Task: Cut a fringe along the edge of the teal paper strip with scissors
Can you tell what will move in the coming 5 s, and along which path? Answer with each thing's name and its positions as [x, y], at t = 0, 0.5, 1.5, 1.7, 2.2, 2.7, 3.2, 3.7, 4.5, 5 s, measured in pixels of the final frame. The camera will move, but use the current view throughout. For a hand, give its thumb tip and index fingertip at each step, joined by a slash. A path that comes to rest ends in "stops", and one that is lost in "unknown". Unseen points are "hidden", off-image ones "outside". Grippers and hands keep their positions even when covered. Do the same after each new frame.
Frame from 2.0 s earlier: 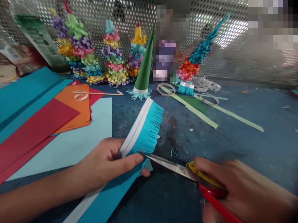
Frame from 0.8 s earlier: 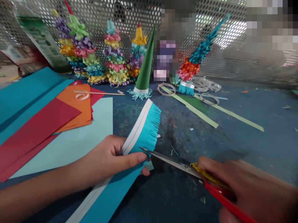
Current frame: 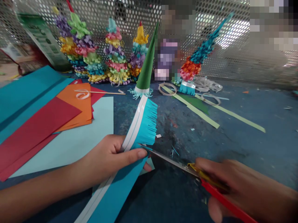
teal paper strip with white edge: [129, 165] [128, 165] [128, 164] [128, 165] [127, 164] [127, 166] [127, 164] [123, 166] [122, 172] [122, 169]
left hand: [152, 153]/[150, 167] [152, 151]/[147, 168] [153, 162]/[149, 175] [153, 161]/[149, 177] [154, 160]/[149, 169] [155, 158]/[148, 167] [150, 154]/[148, 169] [151, 155]/[146, 174] [153, 159]/[146, 176] [152, 158]/[148, 175]
right hand: [196, 193]/[205, 199] [201, 196]/[204, 194] [200, 196]/[204, 198] [203, 199]/[205, 198] outside/[196, 178] [198, 214]/[199, 194] [200, 217]/[192, 193] [196, 199]/[208, 203] [197, 196]/[200, 196] [197, 194]/[203, 195]

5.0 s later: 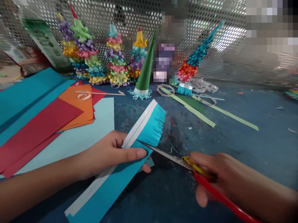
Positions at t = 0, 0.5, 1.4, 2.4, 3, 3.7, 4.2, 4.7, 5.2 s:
left hand: [151, 153]/[148, 169] [152, 148]/[144, 161] [150, 143]/[141, 163] [154, 146]/[143, 161] [155, 148]/[144, 165] [147, 140]/[144, 150] [151, 146]/[148, 151] [151, 146]/[148, 155] [151, 147]/[146, 161]
right hand: [194, 188]/[199, 188] [194, 193]/[202, 189] [196, 186]/[198, 186] [195, 187]/[199, 187] [192, 188]/[196, 193] [202, 193]/[208, 193] [194, 192]/[200, 194] [197, 192]/[199, 188] [199, 194]/[196, 189]

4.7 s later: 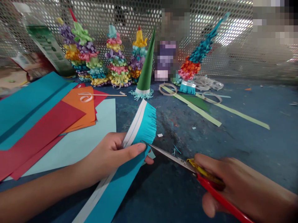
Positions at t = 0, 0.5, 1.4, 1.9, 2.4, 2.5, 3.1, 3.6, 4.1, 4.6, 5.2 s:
teal paper strip with white edge: [126, 164] [125, 165] [122, 169] [122, 166] [123, 167] [123, 167] [123, 170] [123, 169] [123, 169] [122, 169] [120, 168]
red and yellow scissors: [197, 172] [196, 172] [195, 172] [199, 178] [198, 178] [197, 179] [195, 178] [198, 178] [196, 176] [197, 177] [197, 179]
left hand: [153, 148]/[150, 157] [153, 149]/[148, 164] [155, 153]/[153, 162] [154, 154]/[148, 156] [154, 150]/[151, 160] [153, 151]/[150, 160] [156, 155]/[151, 162] [155, 151]/[149, 161] [155, 155]/[150, 166] [155, 153]/[154, 162] [154, 152]/[149, 161]
right hand: [202, 195]/[204, 192] [205, 197]/[201, 192] [193, 189]/[200, 189] [193, 214]/[206, 197] [203, 200]/[206, 203] [205, 198]/[206, 203] [202, 208]/[205, 206] [201, 210]/[207, 204] [203, 204]/[206, 200] [205, 208]/[207, 202] [213, 217]/[210, 205]

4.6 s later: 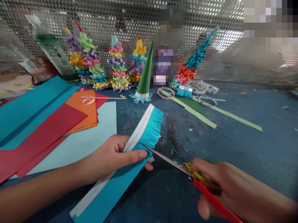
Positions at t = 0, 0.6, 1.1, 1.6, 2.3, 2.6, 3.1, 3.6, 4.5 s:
teal paper strip with white edge: [123, 166] [121, 165] [122, 166] [122, 166] [124, 166] [122, 167] [121, 170] [124, 172] [125, 153]
red and yellow scissors: [193, 175] [193, 177] [194, 175] [191, 174] [191, 174] [191, 174] [193, 176] [206, 129] [212, 122]
left hand: [153, 152]/[152, 160] [152, 151]/[148, 159] [151, 148]/[148, 158] [152, 151]/[149, 160] [152, 153]/[150, 163] [153, 152]/[150, 160] [154, 158]/[148, 169] [148, 151]/[141, 172] [154, 147]/[142, 148]
right hand: [201, 205]/[202, 199] [208, 213]/[205, 201] [203, 209]/[203, 197] [194, 197]/[199, 197] [187, 188]/[196, 194] [190, 186]/[195, 189] [195, 192]/[202, 193] [204, 138]/[210, 139] [169, 139]/[162, 134]

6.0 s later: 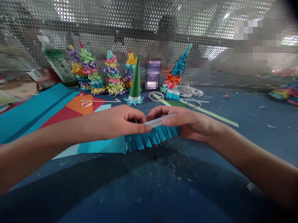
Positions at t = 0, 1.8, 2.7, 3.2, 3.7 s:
teal paper strip with white edge: [123, 139] [117, 132] [111, 132] [117, 126] [118, 135]
left hand: [151, 131]/[137, 136] [140, 106]/[117, 116] [136, 105]/[117, 117] [132, 110]/[121, 117] [137, 108]/[123, 116]
right hand: [159, 127]/[152, 120] [165, 89]/[168, 101] [164, 132]/[169, 134] [186, 128]/[188, 126] unknown

